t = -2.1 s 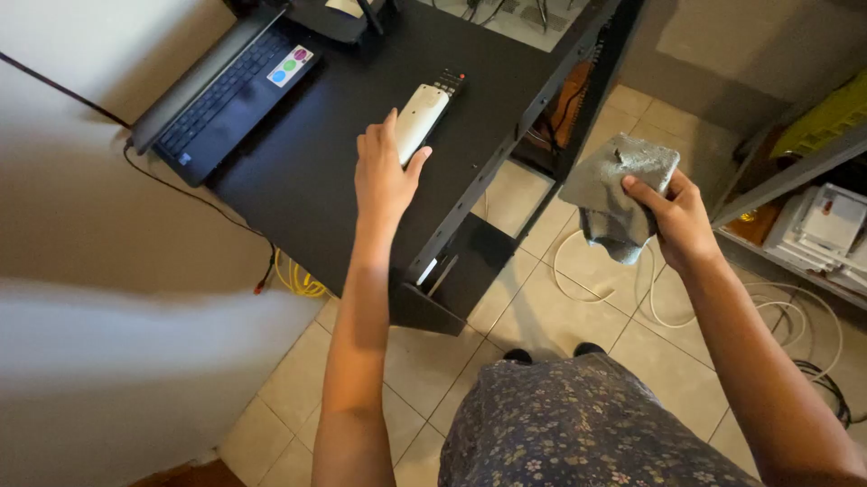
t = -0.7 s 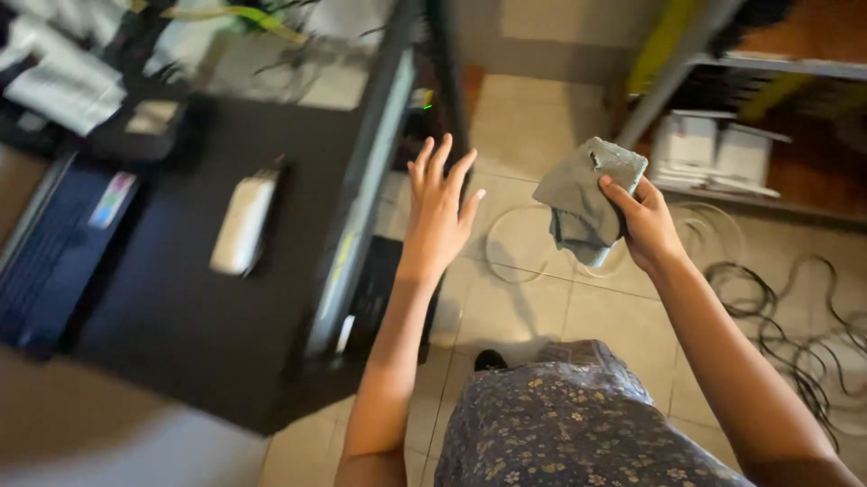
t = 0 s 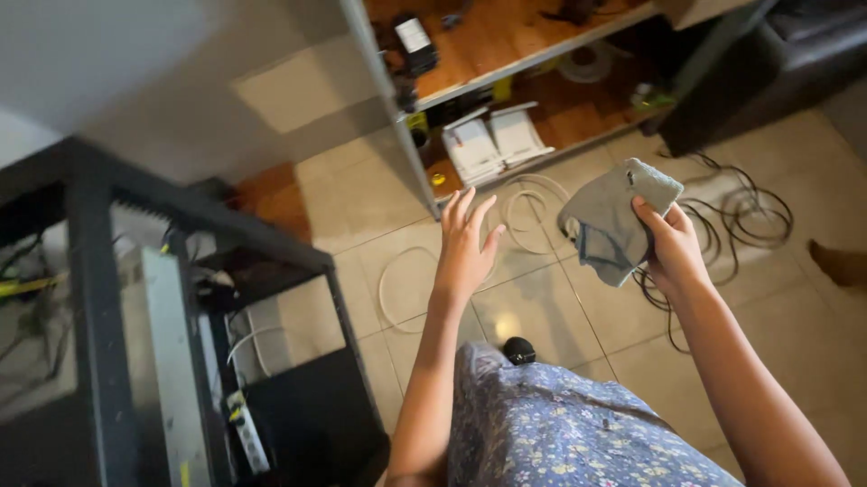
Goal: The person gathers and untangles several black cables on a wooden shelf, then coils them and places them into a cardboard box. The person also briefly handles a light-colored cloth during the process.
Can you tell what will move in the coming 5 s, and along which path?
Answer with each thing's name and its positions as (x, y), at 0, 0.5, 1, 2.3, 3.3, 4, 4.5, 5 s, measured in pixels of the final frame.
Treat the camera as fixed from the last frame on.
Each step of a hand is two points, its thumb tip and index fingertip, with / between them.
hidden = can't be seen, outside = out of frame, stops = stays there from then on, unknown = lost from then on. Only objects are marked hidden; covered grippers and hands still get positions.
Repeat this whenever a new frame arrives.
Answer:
light grey cloth: (616, 219) (638, 208) (633, 127) (637, 6) (578, 17) (566, 30) outside outside
left hand: (501, 229)/(492, 196) (513, 214)/(510, 184) (513, 155)/(508, 128) (528, 6)/outside outside outside outside outside
right hand: (640, 200)/(633, 195) (662, 201)/(658, 195) (656, 127)/(654, 122) (649, 16)/(644, 18) (595, 7)/(591, 5) (590, 25)/(587, 18) outside (460, 77)/(448, 43)

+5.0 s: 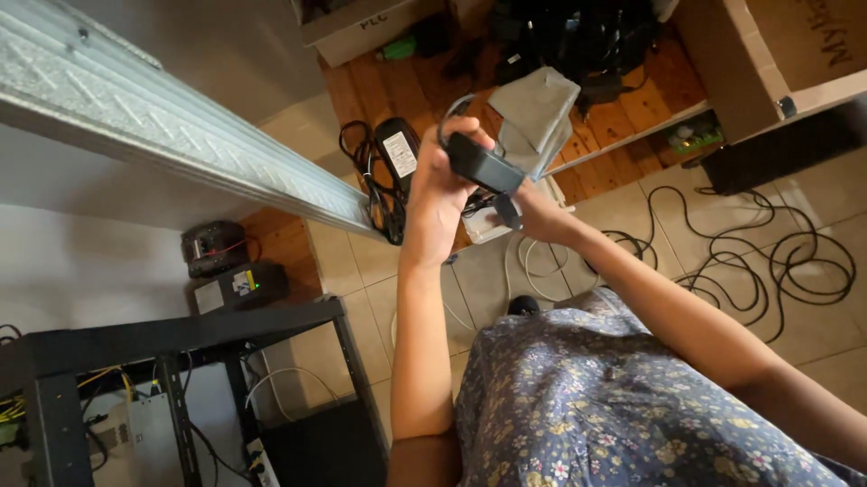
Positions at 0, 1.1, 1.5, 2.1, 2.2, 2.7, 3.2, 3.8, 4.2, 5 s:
black power adapter with cable: (484, 165) (703, 135) (767, 121) (683, 198) (682, 203) (662, 227) (632, 268) (534, 288) (551, 296) (677, 261)
small black cable strap: hidden hidden hidden hidden hidden (625, 169) (572, 182) (438, 225) (476, 218) hidden
left hand: (431, 158)/(469, 127) (584, 195)/(587, 204) (562, 166)/(566, 169) (671, 189)/(657, 182) (669, 195)/(655, 196) (620, 191)/(613, 186) (564, 201)/(560, 196) (444, 244)/(445, 236) (470, 243)/(466, 234) (637, 207)/(632, 211)
right hand: (497, 219)/(484, 184) (812, 44)/(796, 69) (828, 41)/(813, 64) (711, 114)/(690, 125) (720, 114)/(695, 130) (719, 182)/(705, 172) (794, 112)/(764, 138) outside (818, 87)/(821, 83) (678, 193)/(676, 191)

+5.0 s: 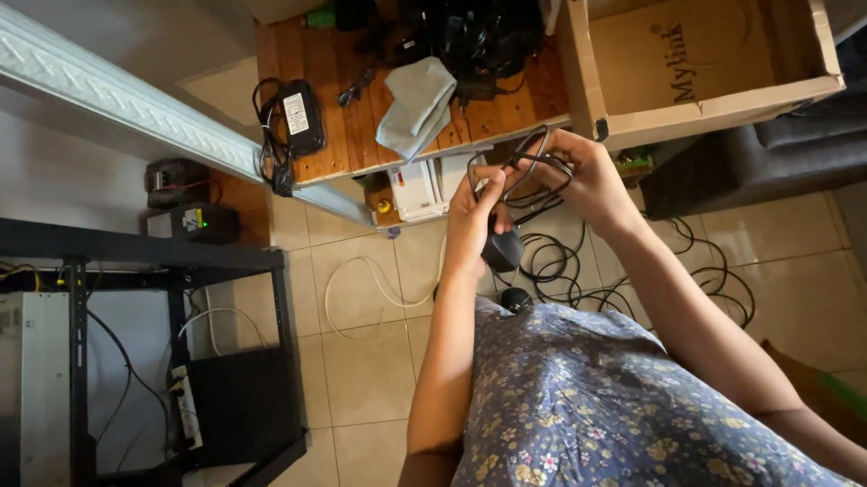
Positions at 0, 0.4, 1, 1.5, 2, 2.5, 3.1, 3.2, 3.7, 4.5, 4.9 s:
black power adapter with cable: (507, 223) (479, 236) (425, 247) (434, 239) (502, 171) (511, 166) (505, 177) (504, 177) (504, 178) (489, 167) (472, 167)
small black cable strap: hidden hidden (686, 20) (683, 4) (609, 14) (580, 45) (521, 87) (518, 87) (542, 80) (524, 107) (535, 99)
left hand: (498, 176)/(499, 182) (443, 183)/(444, 179) (377, 201)/(394, 190) (421, 192)/(438, 195) (457, 191)/(454, 193) (508, 174)/(507, 143) (529, 169)/(542, 166) (532, 184)/(543, 173) (537, 191)/(533, 185) (485, 159)/(497, 157) (487, 170)/(486, 146)
right hand: (525, 164)/(527, 164) (520, 181)/(523, 182) (663, 87)/(686, 38) (684, 62)/(697, 14) (629, 70)/(624, 26) (605, 81)/(587, 49) (534, 116)/(522, 81) (539, 112)/(523, 84) (562, 118)/(549, 83) (533, 167)/(537, 109) (533, 152)/(540, 101)

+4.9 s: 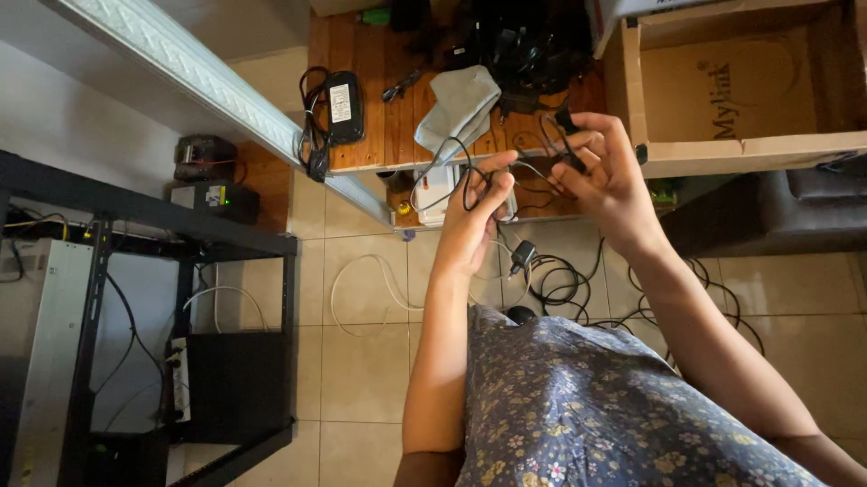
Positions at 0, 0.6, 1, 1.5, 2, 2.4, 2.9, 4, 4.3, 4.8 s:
black power adapter with cable: (494, 176) (495, 176) (501, 171) (513, 175) (511, 177) (486, 190) (507, 172) (568, 153) (589, 143) (612, 129)
small black cable strap: (565, 119) (557, 122) (574, 107) (561, 115) (547, 134) (510, 159) (532, 133) (602, 91) (619, 74) (618, 68)
left hand: (508, 181)/(510, 158) (498, 165)/(501, 167) (511, 155)/(516, 137) (520, 159)/(536, 154) (483, 150)/(513, 142) (437, 146)/(464, 133) (496, 161)/(504, 154) (557, 184)/(556, 184) (564, 197)/(569, 186) (502, 166)/(527, 159)
right hand: (556, 170)/(569, 122) (561, 174)/(566, 128) (568, 160)/(578, 118) (540, 187)/(564, 125) (543, 190)/(550, 143) (526, 214)/(520, 162) (536, 187)/(547, 136) (562, 157)/(606, 98) (580, 141)/(619, 85) (593, 133)/(617, 77)

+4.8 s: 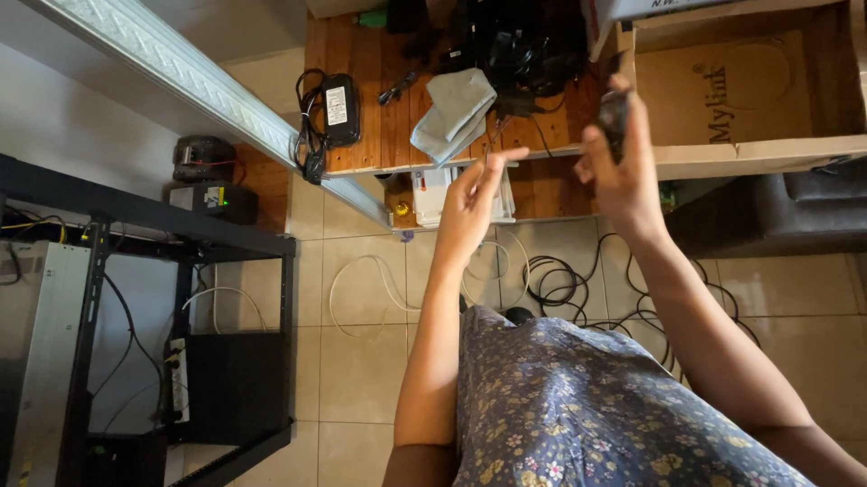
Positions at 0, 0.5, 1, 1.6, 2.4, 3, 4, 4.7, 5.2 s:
black power adapter with cable: (607, 129) (546, 161) (550, 150) (561, 137) (527, 149) (484, 158) (503, 153) (506, 150) (462, 172)
small black cable strap: (614, 68) hidden hidden hidden hidden (560, 128) (575, 125) (575, 132) (530, 171)
left hand: (497, 165)/(522, 158) (503, 149)/(535, 160) (501, 156)/(531, 166) (537, 172)/(530, 141) (527, 161)/(521, 148) (464, 137)/(491, 140) (490, 132)/(507, 144) (493, 138)/(512, 152) (435, 136)/(461, 147)
right hand: (588, 132)/(613, 77) (534, 180)/(543, 131) (544, 169)/(554, 150) (558, 148)/(573, 103) (529, 185)/(551, 117) (521, 218)/(565, 127) (572, 197)/(591, 124) (583, 193)/(590, 132) (551, 222)/(544, 166)

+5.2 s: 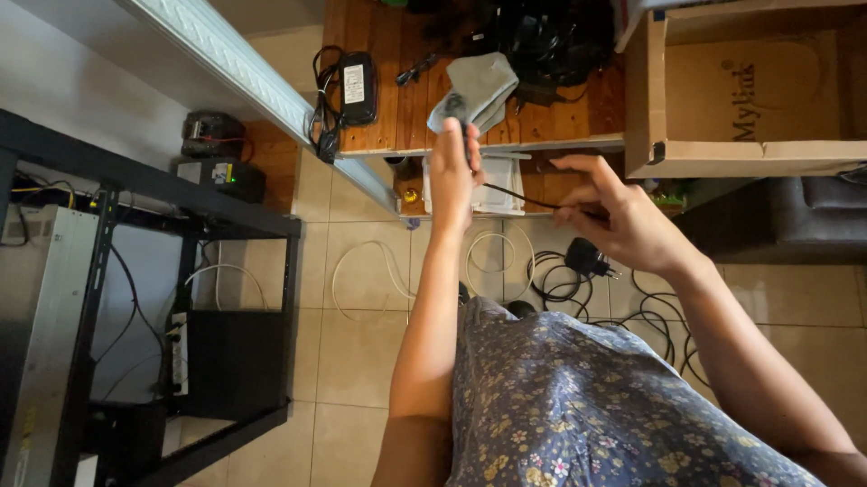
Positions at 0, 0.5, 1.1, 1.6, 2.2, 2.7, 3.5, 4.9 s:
black power adapter with cable: (477, 162) (551, 160) (569, 187) (549, 162) (533, 143) (577, 157) (582, 178) (595, 164)
small black cable strap: (547, 165) (569, 135) (601, 115) (603, 102) (576, 124) (581, 56) (592, 66) (611, 61)
left hand: (451, 124)/(477, 137) (537, 156)/(547, 169) (568, 192)/(567, 217) (532, 171)/(548, 194) (531, 145)/(542, 141) (575, 156)/(589, 183) (574, 155)/(601, 190) (597, 173)/(599, 164)
right hand: (565, 218)/(561, 160) (575, 193)/(587, 135) (593, 175)/(620, 115) (586, 159)/(605, 104) (556, 204)/(588, 128) (592, 105)/(600, 61) (600, 72)/(594, 66) (669, 45)/(611, 63)

